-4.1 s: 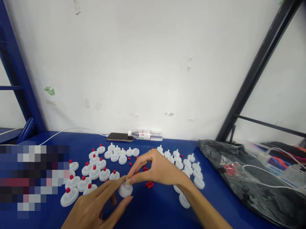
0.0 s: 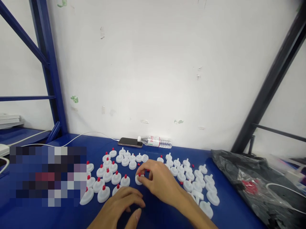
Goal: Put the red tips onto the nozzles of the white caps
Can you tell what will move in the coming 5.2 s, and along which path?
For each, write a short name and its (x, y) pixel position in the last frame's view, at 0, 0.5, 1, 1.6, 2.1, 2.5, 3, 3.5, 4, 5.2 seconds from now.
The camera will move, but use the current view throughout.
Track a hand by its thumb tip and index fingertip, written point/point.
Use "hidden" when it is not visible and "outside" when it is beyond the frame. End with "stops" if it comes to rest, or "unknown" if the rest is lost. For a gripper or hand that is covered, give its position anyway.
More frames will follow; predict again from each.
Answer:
white nozzle cap: (139, 179) (132, 185) (124, 180) (125, 182) (125, 182) hidden hidden hidden hidden hidden
white nozzle cap: (132, 165) (132, 165) (132, 165) (134, 171) (130, 194) (131, 193) (129, 186) (129, 189) (131, 192) (132, 191)
small red tip: (140, 174) (132, 182) (124, 176) (124, 176) (125, 176) (125, 176) hidden hidden hidden hidden
small red tip: hidden hidden hidden hidden hidden hidden (137, 175) (136, 179) (136, 183) hidden
right hand: (140, 178)/(136, 177) (138, 172)/(131, 166) (135, 173)/(130, 166) (146, 157)/(131, 164) (142, 167)/(141, 171) (144, 173)/(143, 175) (137, 176)/(137, 177) (136, 180)/(137, 177) (133, 180)/(129, 172) (125, 200)/(117, 197)

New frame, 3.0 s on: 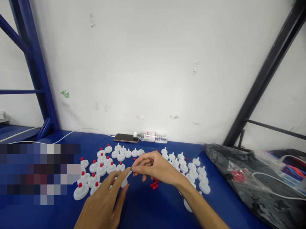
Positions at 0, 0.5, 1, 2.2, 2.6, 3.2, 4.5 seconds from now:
small red tip: (132, 169) (131, 173) (131, 177) hidden hidden hidden hidden
left hand: (124, 185)/(131, 169) (124, 184)/(129, 165) (128, 187)/(128, 165) (120, 189)/(127, 168) (121, 186)/(126, 165) (121, 187)/(125, 165) (128, 187)/(129, 171)
right hand: (132, 171)/(132, 171) (130, 174)/(132, 171) (127, 174)/(124, 167) (120, 194)/(112, 191) (119, 186)/(107, 187) (120, 185)/(110, 185) (125, 175)/(112, 179)

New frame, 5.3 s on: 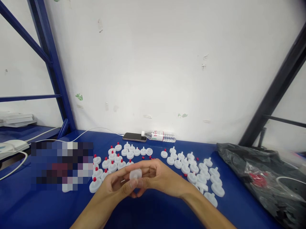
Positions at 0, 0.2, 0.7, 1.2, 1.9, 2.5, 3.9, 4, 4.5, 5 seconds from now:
white nozzle cap: (136, 176) (136, 179) (134, 178) (132, 180) (131, 184) (148, 161) (137, 176) (137, 176) hidden hidden
white nozzle cap: (149, 151) (149, 151) (149, 151) (149, 151) (149, 151) (149, 151) (147, 154) (145, 158) (139, 175) (137, 177)
small red tip: hidden (134, 188) (129, 174) hidden hidden (144, 156) (137, 171) (137, 171) hidden hidden
left hand: (141, 177)/(145, 166) (139, 176)/(144, 170) (130, 166)/(143, 168) (135, 170)/(143, 164) (130, 176)/(134, 180) (136, 185)/(142, 202) (136, 185)/(137, 191) (135, 180)/(140, 183) (130, 178)/(138, 174) (137, 174)/(142, 175)
right hand: (135, 188)/(125, 173) (136, 202)/(121, 175) (129, 192)/(121, 174) (125, 192)/(125, 177) (120, 203)/(118, 182) (142, 164)/(142, 157) (151, 146)/(145, 151) (152, 145)/(143, 154) (143, 162)/(134, 173) (138, 169)/(128, 168)

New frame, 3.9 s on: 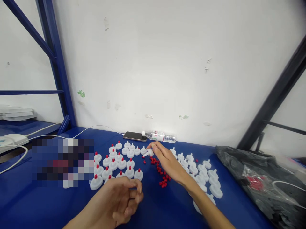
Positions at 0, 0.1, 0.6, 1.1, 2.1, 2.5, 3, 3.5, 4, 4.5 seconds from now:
white nozzle cap: (149, 153) (148, 157) (141, 173) (140, 175) (137, 176) (137, 178) (136, 177) (137, 174) (138, 173) (142, 171)
small red tip: hidden hidden hidden hidden hidden hidden (148, 176) (146, 175) (139, 184) hidden
left hand: (138, 183)/(139, 188) (137, 178)/(142, 181) (131, 176)/(139, 173) (139, 173)/(144, 174) (137, 171)/(139, 169) (137, 175)/(137, 171) (136, 175)/(136, 167) (137, 173)/(136, 166) (137, 173)/(137, 172) (133, 165)/(142, 163)
right hand: (153, 145)/(147, 150) (154, 144)/(145, 153) (146, 160)/(137, 171) (141, 168)/(131, 166) (158, 181)/(160, 183) (149, 185)/(152, 178) (146, 184)/(150, 176) (146, 188)/(147, 175) (136, 196)/(130, 176) (137, 178)/(136, 178)

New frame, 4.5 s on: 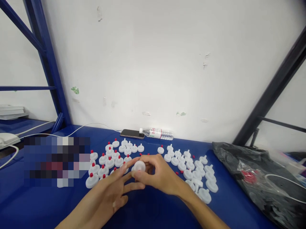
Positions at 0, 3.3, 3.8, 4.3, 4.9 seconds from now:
white nozzle cap: (139, 169) (124, 180) hidden hidden hidden
white nozzle cap: (141, 148) (144, 146) (137, 177) (136, 180) (131, 171)
left hand: (129, 163)/(138, 161) (147, 194)/(153, 189) (143, 173)/(146, 170) (142, 184)/(144, 174) (135, 176)/(136, 162)
right hand: (133, 176)/(133, 176) (150, 145)/(142, 144) (147, 167)/(136, 172) (162, 166)/(162, 166) (161, 158)/(161, 162)

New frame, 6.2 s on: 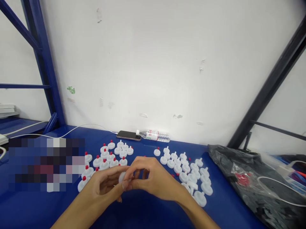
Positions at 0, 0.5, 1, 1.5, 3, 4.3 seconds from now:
white nozzle cap: (123, 179) (123, 183) (121, 190) (125, 181) hidden (109, 195)
white nozzle cap: (130, 151) (130, 151) (130, 151) (130, 151) (130, 151) (106, 158)
small red tip: (130, 180) (127, 189) (125, 199) (129, 185) hidden (109, 188)
left hand: (133, 179)/(138, 172) (130, 193)/(134, 184) (125, 205)/(129, 199) (133, 188)/(135, 175) (129, 185)/(134, 191) (111, 163)/(109, 150)
right hand: (124, 189)/(123, 184) (126, 195)/(121, 195) (126, 204)/(120, 203) (129, 188)/(123, 189) (137, 165)/(133, 158) (136, 159)/(136, 158)

